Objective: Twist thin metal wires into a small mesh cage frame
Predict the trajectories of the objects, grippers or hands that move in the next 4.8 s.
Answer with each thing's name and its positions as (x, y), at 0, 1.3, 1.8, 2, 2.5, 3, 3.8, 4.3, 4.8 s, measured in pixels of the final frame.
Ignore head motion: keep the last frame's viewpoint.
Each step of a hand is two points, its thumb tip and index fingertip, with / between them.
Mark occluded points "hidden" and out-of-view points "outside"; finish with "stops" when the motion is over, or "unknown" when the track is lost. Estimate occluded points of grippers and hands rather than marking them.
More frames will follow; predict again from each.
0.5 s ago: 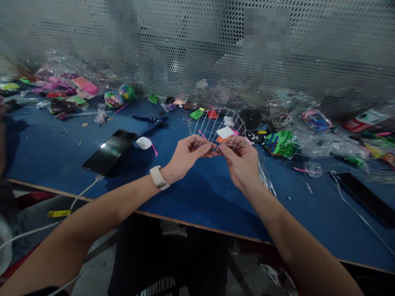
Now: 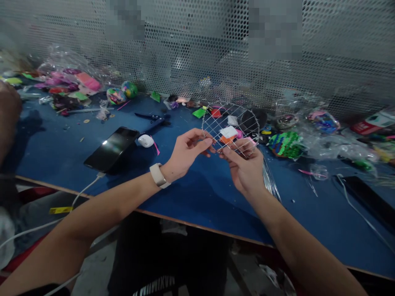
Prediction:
oval wire mesh frame: (230, 127) (222, 153) (224, 154) (224, 155) (222, 166) (220, 166) (218, 165) stops
left hand: (217, 139)/(210, 140) (222, 142)/(207, 149) (223, 143)/(209, 151) (223, 147)/(211, 154) (218, 154)/(212, 157) stops

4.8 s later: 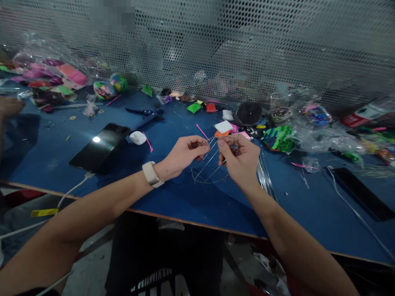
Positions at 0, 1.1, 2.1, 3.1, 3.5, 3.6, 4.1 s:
oval wire mesh frame: (211, 162) (214, 159) (214, 163) (206, 170) stops
right hand: (217, 138)/(221, 144) (221, 136)/(227, 144) (217, 138)/(221, 141) (207, 145)/(211, 149) (210, 142)/(214, 149) (211, 142)/(214, 149) (214, 144)/(216, 149)

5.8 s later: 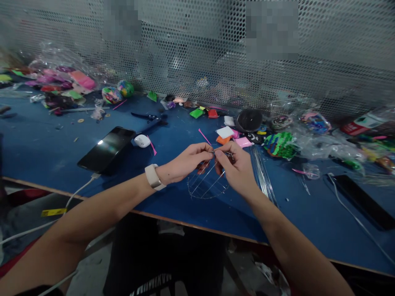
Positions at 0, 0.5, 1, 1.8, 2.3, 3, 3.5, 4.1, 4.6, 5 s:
oval wire mesh frame: (209, 176) (210, 177) (221, 165) (221, 166) (221, 165) (226, 156) stops
left hand: (215, 154)/(211, 157) (217, 153)/(212, 158) (216, 163)/(214, 162) (217, 167)/(211, 165) (216, 166)/(209, 162) (205, 154)/(208, 152) (204, 154)/(207, 157) (202, 154)/(202, 158) stops
right hand: (213, 150)/(217, 156) (213, 151)/(216, 153) (226, 140)/(231, 145) (225, 139)/(229, 143) (227, 137)/(232, 142) (243, 129)/(248, 137) (235, 133)/(241, 139) (232, 135)/(238, 141) stops

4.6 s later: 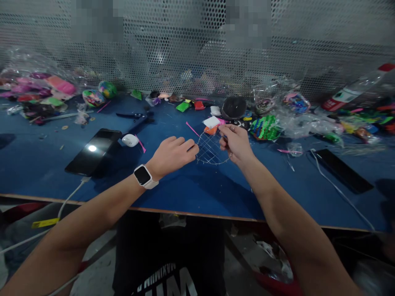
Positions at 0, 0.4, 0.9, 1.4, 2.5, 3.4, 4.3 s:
oval wire mesh frame: (213, 147) (212, 147) (211, 145) (210, 148) (206, 161) (207, 162) (203, 164)
left hand: (192, 147)/(191, 151) (192, 147)/(193, 151) (191, 146)/(194, 150) (193, 143)/(196, 144) (203, 148)/(198, 152) stops
right hand: (216, 125)/(222, 130) (216, 122)/(222, 128) (220, 119)/(224, 125) (217, 122)/(222, 128) (201, 134)/(206, 138) (200, 135)/(207, 143) (198, 138)/(204, 145)

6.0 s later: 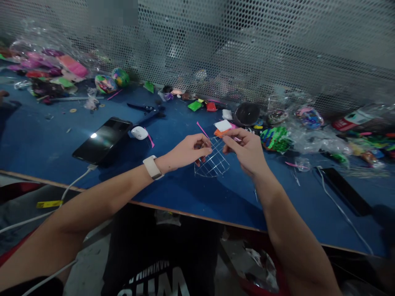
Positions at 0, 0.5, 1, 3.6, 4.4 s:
oval wire mesh frame: (212, 157) (207, 159) (200, 153) (201, 162) (203, 153)
left hand: (213, 149)/(210, 151) (205, 148)/(204, 151) (201, 143)/(197, 146) (204, 149)/(199, 154) (201, 141)/(199, 145)
right hand: (218, 137)/(223, 137) (222, 145)/(225, 150) (262, 124)/(265, 135) unknown

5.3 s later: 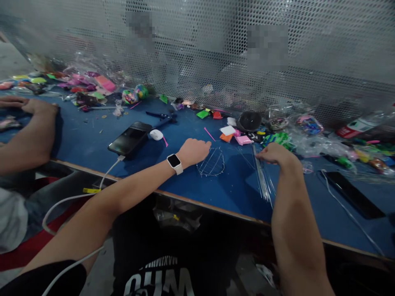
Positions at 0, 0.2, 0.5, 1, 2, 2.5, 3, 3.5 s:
oval wire mesh frame: (211, 162) (211, 162) (211, 162) (211, 162) (210, 162) (211, 157) (206, 138) (208, 127)
single thin metal wire: hidden hidden hidden hidden hidden (218, 151) (217, 141) (226, 132)
left hand: (208, 149)/(205, 152) (212, 154)/(210, 156) (209, 151)/(206, 154) (204, 146)/(202, 150) (204, 148)/(203, 148) (203, 144)/(204, 143) (192, 129)/(194, 129) (192, 125)/(191, 124)

